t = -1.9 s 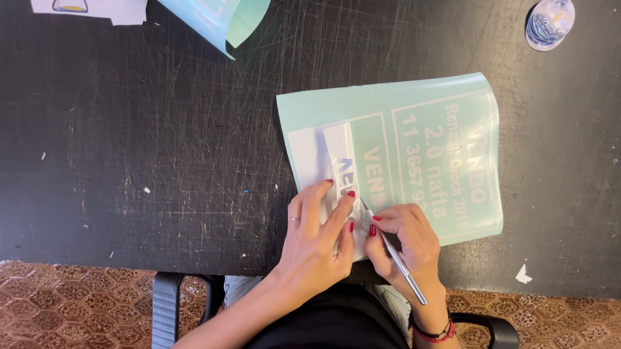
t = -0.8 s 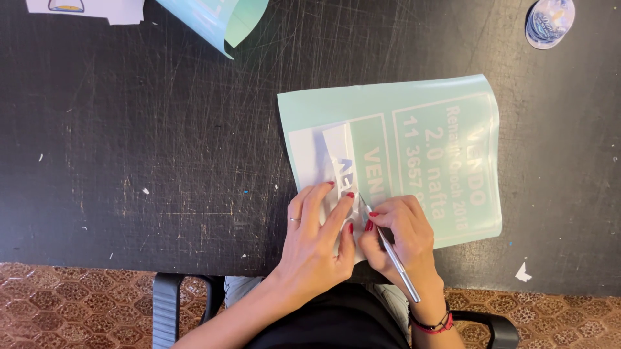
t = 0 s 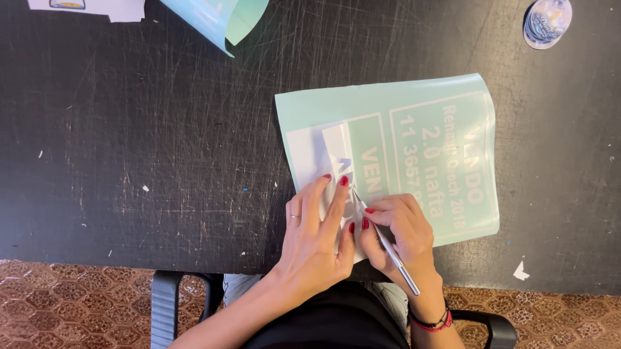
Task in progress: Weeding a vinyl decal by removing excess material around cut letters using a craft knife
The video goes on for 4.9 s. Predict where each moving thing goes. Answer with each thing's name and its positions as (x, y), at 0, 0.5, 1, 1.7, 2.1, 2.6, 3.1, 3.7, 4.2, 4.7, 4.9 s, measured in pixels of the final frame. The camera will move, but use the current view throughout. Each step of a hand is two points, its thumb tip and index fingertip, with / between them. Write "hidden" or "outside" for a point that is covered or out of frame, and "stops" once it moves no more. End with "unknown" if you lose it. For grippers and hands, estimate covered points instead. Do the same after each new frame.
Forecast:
silver craft knife: (387, 244) (387, 239) (391, 246) (390, 245) (402, 250) (394, 237) (401, 254) (389, 242) (380, 234) stops
left hand: (348, 224)/(345, 180) (352, 224)/(339, 182) (352, 225)/(339, 183) (340, 229)/(334, 186) (339, 227)/(333, 185) (338, 227)/(333, 183) (338, 227)/(331, 183) (342, 226)/(332, 182) (347, 224)/(342, 181) (353, 223)/(344, 181) (351, 225)/(339, 183)
right hand: (369, 218)/(374, 222) (373, 212)/(377, 216) (368, 219)/(377, 221) (378, 218)/(380, 224) (380, 220)/(384, 223) (373, 214)/(374, 210) (378, 223)/(383, 225) (372, 214)/(376, 216) (368, 209)/(374, 210) (374, 207)/(378, 207) (375, 208)/(378, 207)

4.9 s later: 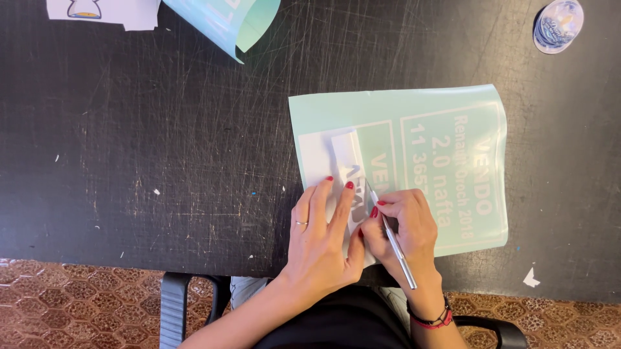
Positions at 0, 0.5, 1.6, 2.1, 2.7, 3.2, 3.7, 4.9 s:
silver craft knife: (391, 236) (388, 239) (390, 238) (400, 239) (399, 209) (396, 210) (436, 211) (394, 235)
left hand: (358, 229)/(347, 187) (357, 230)/(349, 185) (360, 234)/(349, 188) (362, 235)/(344, 189) (364, 256)/(362, 196) (343, 174)/(334, 163) (341, 179)/(332, 186) (354, 180)/(340, 195)
right hand: (382, 213)/(386, 211) (377, 215)/(381, 216) (378, 213)/(382, 212) (387, 213)/(391, 216) (358, 217)/(383, 208) (346, 222)/(381, 201) (424, 194)/(429, 177) (381, 206)/(390, 217)

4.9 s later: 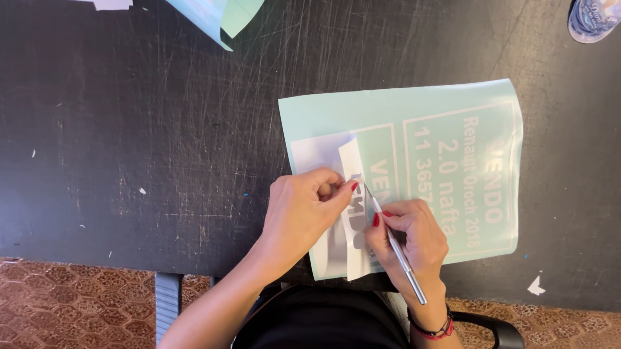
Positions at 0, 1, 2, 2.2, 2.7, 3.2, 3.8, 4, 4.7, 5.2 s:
silver craft knife: (395, 245) (395, 244) (401, 251) (395, 249) (397, 245) (399, 246) (399, 254) (400, 253) (431, 229) (426, 262)
mint green vinyl decal sheet: (406, 177) (406, 177) (406, 177) (406, 177) (406, 177) (406, 177) (406, 177) (406, 177) (403, 175) (415, 167)
white excess vinyl strip: (356, 207) (357, 209) (351, 207) (351, 207) (357, 208) (356, 209) (352, 210) (351, 209) (357, 211) (381, 225)
left hand: (354, 185)/(339, 199) (351, 185)/(331, 205) (345, 185)/(318, 204) (348, 185)/(324, 205) (351, 188)/(334, 203) (349, 190)/(334, 204) (342, 190)/(320, 205) (340, 189)/(318, 204) (349, 192)/(329, 213) (373, 219)/(356, 222)
right hand: (382, 214)/(392, 227) (378, 213)/(386, 223) (378, 222)/(391, 231) (376, 221)/(385, 230) (380, 216)/(389, 229) (381, 217)/(390, 229) (380, 224)/(393, 237) (380, 223)/(393, 235) (415, 217)/(401, 196) (402, 242)/(413, 228)

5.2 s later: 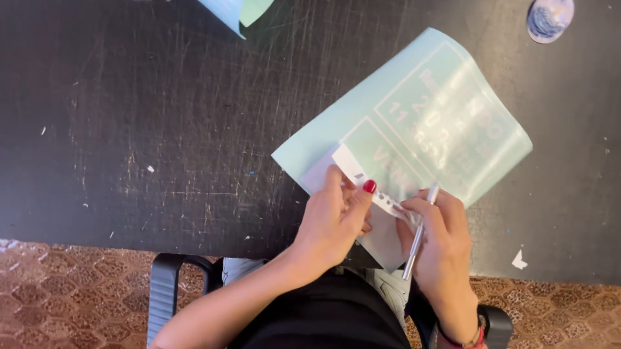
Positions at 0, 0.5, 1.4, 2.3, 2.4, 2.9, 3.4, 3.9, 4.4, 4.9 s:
silver craft knife: (421, 231) (455, 215) (407, 247) (432, 257) (430, 254) (410, 244) (405, 241) (406, 241) (404, 232) (407, 240)
mint green vinyl decal sheet: (408, 147) (415, 149) (407, 140) (403, 138) (402, 133) (400, 132) (399, 133) (404, 130) stops
white excess vinyl strip: (379, 198) (400, 195) (424, 174) (422, 166) (416, 164) (415, 168) (419, 169) stops
left hand: (373, 188)/(356, 195) (381, 189)/(377, 177) (390, 160)/(379, 163) (390, 148)/(375, 154) (390, 148)/(374, 154) (387, 156)/(375, 161) (385, 170)/(383, 168) stops
right hand: (398, 216)/(408, 200) (432, 207)/(425, 202) (396, 222)/(403, 223) (426, 229)/(438, 234) (424, 227)/(437, 231) (404, 221)/(403, 217) (400, 215)/(400, 218) (400, 214)/(401, 218) (397, 209)/(400, 209) (397, 211)/(401, 215)

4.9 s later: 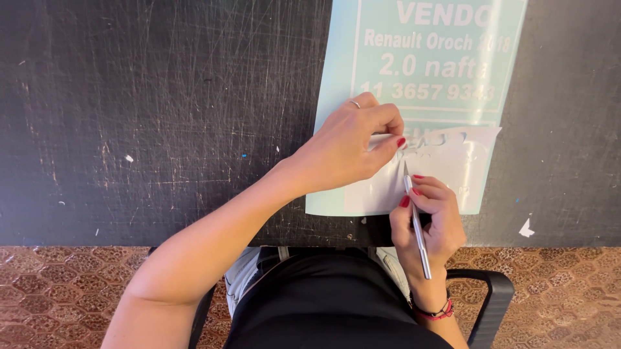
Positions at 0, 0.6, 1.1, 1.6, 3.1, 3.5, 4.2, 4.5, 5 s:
silver craft knife: (416, 219) (412, 213) (408, 216) (405, 212) (405, 212) (406, 217) (398, 220) (394, 212) (391, 215)
right hand: (405, 189)/(409, 192) (403, 186)/(406, 189) (399, 185)/(402, 189) (398, 183)/(400, 186) (397, 185)/(398, 188) (398, 187)/(399, 190) (389, 188)/(390, 193) (386, 185)/(388, 186) (383, 188)/(384, 189)

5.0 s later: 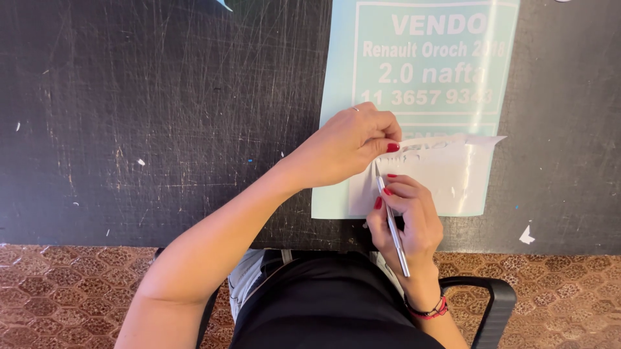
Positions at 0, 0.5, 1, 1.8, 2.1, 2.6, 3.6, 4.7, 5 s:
silver craft knife: (391, 219) (388, 216) (387, 216) (376, 216) (378, 218) (438, 234) (384, 217) (522, 225) (459, 140)
white excess vinyl strip: (429, 145) (428, 148) (429, 146) (427, 148) (432, 154) (431, 171) (412, 153) (408, 174) (401, 175)
left hand: (392, 141)/(391, 151) (390, 145)/(394, 155) (390, 140)/(393, 150) (389, 131)/(378, 155) (395, 149)/(394, 165) (377, 192)/(377, 196) (360, 151)/(375, 141) (348, 184)/(363, 183) (348, 186)/(361, 183)
right hand: (383, 193)/(384, 194) (383, 190)/(383, 192) (381, 191)/(380, 192) (367, 187)/(368, 186) (369, 188)/(369, 187) (425, 215)/(426, 201) (379, 202)/(380, 199) (512, 213)/(509, 185) (423, 154)/(422, 140)

